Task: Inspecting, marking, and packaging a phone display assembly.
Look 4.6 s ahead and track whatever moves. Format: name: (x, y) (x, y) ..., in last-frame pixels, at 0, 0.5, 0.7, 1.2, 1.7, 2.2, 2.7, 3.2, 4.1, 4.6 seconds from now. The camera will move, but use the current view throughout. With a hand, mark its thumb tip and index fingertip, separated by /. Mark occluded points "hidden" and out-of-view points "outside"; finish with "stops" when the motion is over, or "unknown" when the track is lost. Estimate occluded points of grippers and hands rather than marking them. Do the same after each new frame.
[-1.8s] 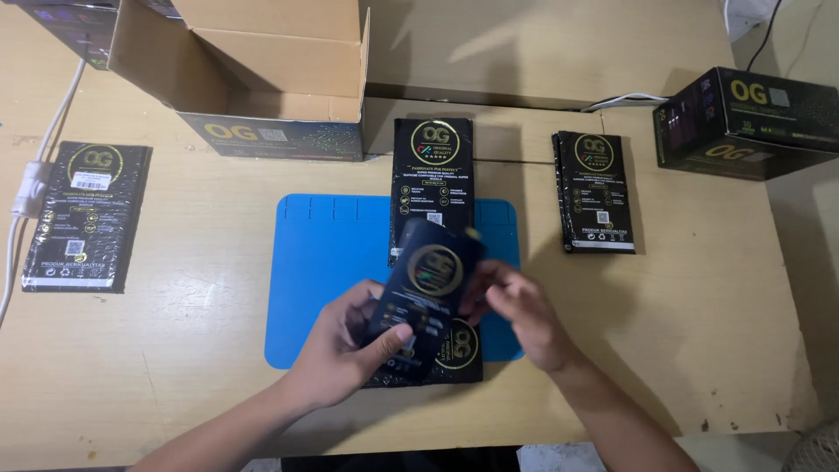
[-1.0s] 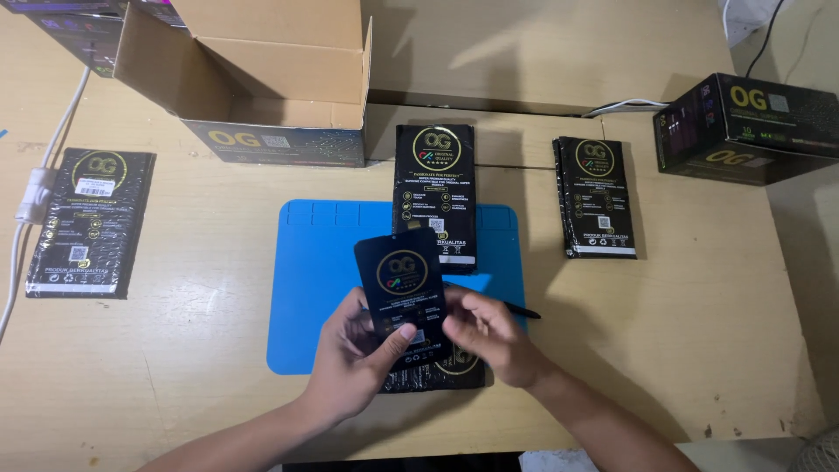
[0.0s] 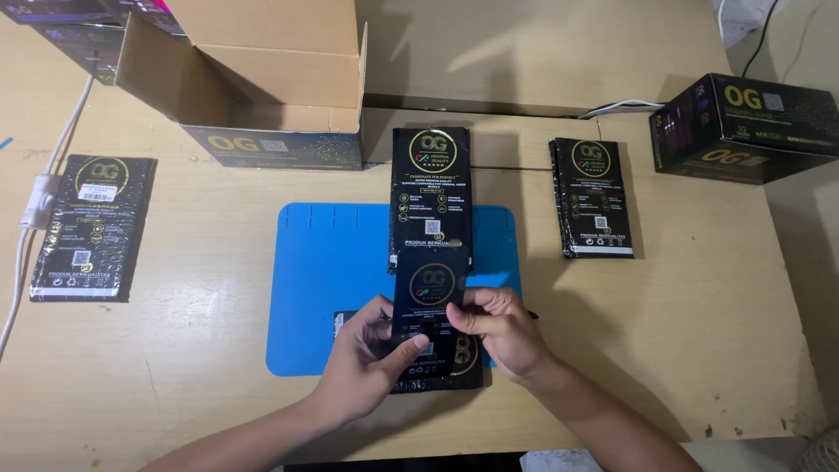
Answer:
phone display assembly: (427, 315) (428, 318) (432, 318) (433, 319) (434, 325) (440, 333) (456, 300) (413, 274) (426, 258) (425, 263)
left hand: (426, 337)/(405, 335) (426, 340)/(404, 341) (424, 339)/(409, 337) (428, 344)/(415, 337) (427, 349)/(416, 343) (430, 353)/(427, 313) (422, 359)/(430, 306) (386, 316)/(410, 283) (421, 346)/(446, 356) (425, 352)/(443, 362)
right hand: (447, 311)/(438, 309) (444, 309)/(431, 302) (456, 307)/(470, 330) (463, 302)/(467, 320) (471, 301)/(463, 320) (474, 306)/(461, 304) (481, 324)/(479, 259) (429, 346)/(418, 328) (442, 325)/(429, 305) (441, 327)/(425, 306)

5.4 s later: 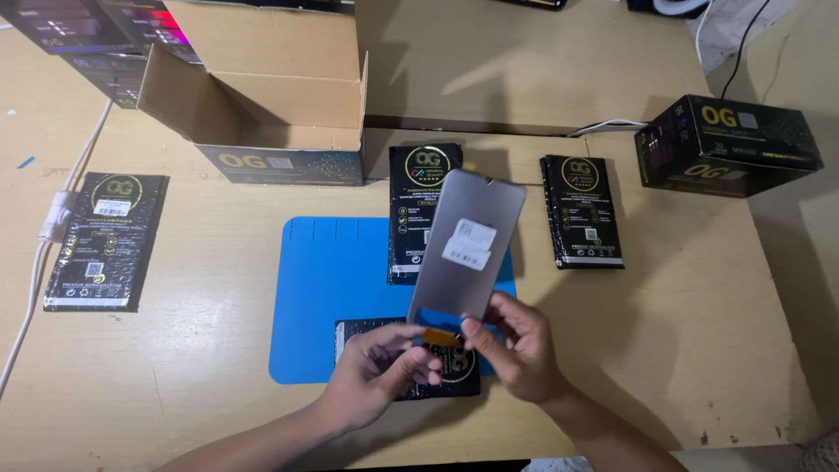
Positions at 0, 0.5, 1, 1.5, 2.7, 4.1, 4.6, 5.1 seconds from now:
phone display assembly: (465, 252) (497, 220) (458, 238) (438, 254) (452, 342) (460, 403) (450, 415) (446, 348)
left hand: (424, 356)/(436, 337) (437, 398)/(443, 361) (423, 426)/(425, 392) (416, 422)/(415, 376) (440, 379)/(449, 308) (427, 401)/(440, 337) (431, 442)/(454, 355) (384, 432)/(419, 325)
right hand: (465, 327)/(463, 327) (504, 284)/(492, 261) (462, 306)/(460, 305) (447, 322)/(445, 319) (442, 359)/(482, 262) (428, 437)/(453, 390) (464, 458)/(439, 381) (472, 356)/(516, 282)

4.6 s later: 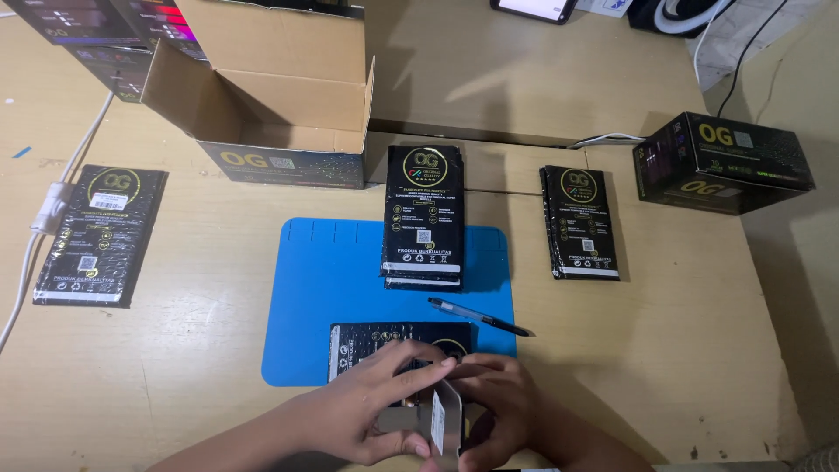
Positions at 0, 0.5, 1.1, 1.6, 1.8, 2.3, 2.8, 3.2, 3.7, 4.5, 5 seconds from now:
phone display assembly: (446, 422) (444, 355) (409, 345) (402, 348) (402, 352) (390, 319) (414, 332) (412, 337) (393, 314) (376, 372) (414, 331)
left hand: (427, 449)/(452, 362) (381, 438)/(417, 331) (410, 369)/(406, 315) (395, 363)/(383, 317) (399, 367)/(385, 322) (367, 334)/(356, 320) (396, 349)/(391, 339) (398, 368)/(384, 337) (398, 357)/(364, 327) (364, 358)/(355, 377) (419, 393)/(416, 338)
right hand: (459, 467)/(435, 387) (468, 364)/(514, 291) (426, 368)/(430, 283) (460, 335)/(419, 290) (467, 370)/(414, 295) (410, 415)/(428, 290) (415, 403)/(403, 335) (412, 402)/(402, 332) (402, 397)/(432, 293) (388, 455)/(380, 328) (428, 389)/(409, 310)

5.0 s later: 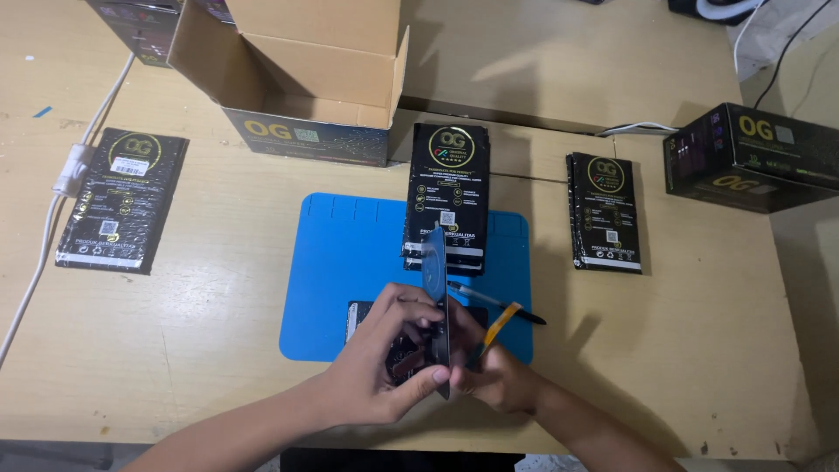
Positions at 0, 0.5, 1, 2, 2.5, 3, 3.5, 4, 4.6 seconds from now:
phone display assembly: (439, 312) (454, 321) (435, 381) (427, 334) (430, 330) (411, 346) (413, 351) stops
ballpoint pen: (496, 303) (496, 303) (496, 303) (501, 303) (533, 314) (495, 346) (483, 342) (477, 325) (474, 322)
left hand: (446, 373)/(443, 319) (436, 414)/(439, 344) (432, 457)/(426, 384) (425, 325)/(423, 313) (411, 301)/(420, 305) (384, 311)/(375, 291) (406, 365)/(398, 312) (407, 368)/(396, 317) (418, 368)/(395, 314)
right hand: (451, 370)/(430, 291) (431, 395)/(462, 273) (425, 386)/(424, 311) (524, 325)/(525, 298) (534, 344)/(536, 334) (434, 342)/(455, 339) (422, 331)/(445, 339) (425, 315)/(448, 332) (423, 317)/(443, 329)

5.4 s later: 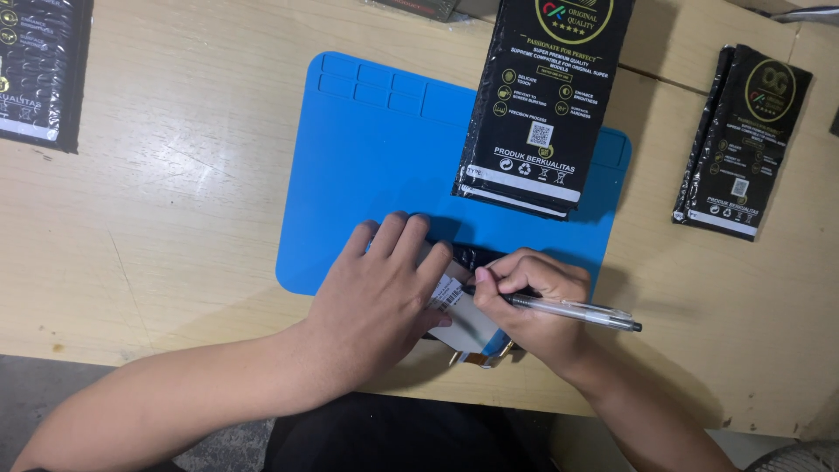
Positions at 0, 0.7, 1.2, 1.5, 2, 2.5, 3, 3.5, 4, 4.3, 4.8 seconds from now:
phone display assembly: (456, 302) (455, 301) (462, 312) (468, 318) (515, 349) (632, 309) (655, 218) (687, 230) (679, 244) (596, 244) hidden
black OG bubble pouch: (469, 260) (469, 260) (469, 260) (469, 260) (469, 260) (454, 295) (460, 295) (456, 288) (451, 292) (443, 280) (507, 295)
ballpoint pen: (553, 307) (554, 310) (537, 276) (531, 245) (558, 250) stops
left hand: (447, 323)/(431, 257) (447, 323)/(433, 257) (440, 325)/(432, 260) (447, 325)/(443, 274) (493, 355)/(492, 289) (488, 387)/(511, 272) (492, 380)/(495, 234) (493, 362)/(481, 223) (492, 338)/(497, 234) (490, 322)/(469, 217) (493, 333)/(477, 209)
right hand: (476, 272)/(502, 295) (477, 271)/(504, 296) (521, 291)/(555, 271) (522, 274)/(558, 254) (536, 355)/(531, 258) (664, 320)/(726, 182) (682, 257)/(785, 194) (691, 279)/(835, 231) (673, 300)/outside (587, 316)/(651, 253) (576, 289)/(605, 226)

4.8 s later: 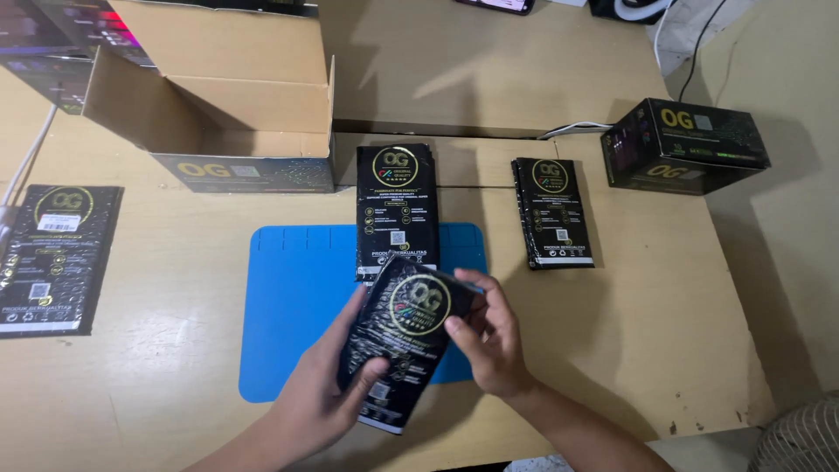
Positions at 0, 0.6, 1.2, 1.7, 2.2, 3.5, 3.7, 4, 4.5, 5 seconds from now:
black OG bubble pouch: (404, 344) (511, 210) (551, 208) (557, 211) stops
black OG bubble pouch: (397, 210) (397, 210) (397, 210) (397, 210) (433, 207) (357, 348) (371, 353) (366, 346) (362, 377) (362, 377)
phone display assembly: hidden hidden hidden hidden hidden hidden hidden (477, 285) (451, 295) (396, 302)
left hand: (386, 364)/(362, 289) (369, 349)/(361, 312) (378, 352)/(375, 327) (381, 358)/(383, 335) (364, 348)/(361, 322) (393, 375)/(394, 315) (401, 381)/(405, 318) (404, 379)/(386, 307) (390, 366)/(397, 328) (321, 309)/(347, 311)
right hand: (447, 324)/(453, 279) (534, 242)/(555, 207) (583, 218)/(594, 197) (432, 283)/(453, 225) (484, 268)/(487, 238) (428, 353)/(419, 336) (431, 351)/(426, 340) (529, 258)/(529, 269) (515, 265)/(511, 256) (461, 297)/(471, 301)

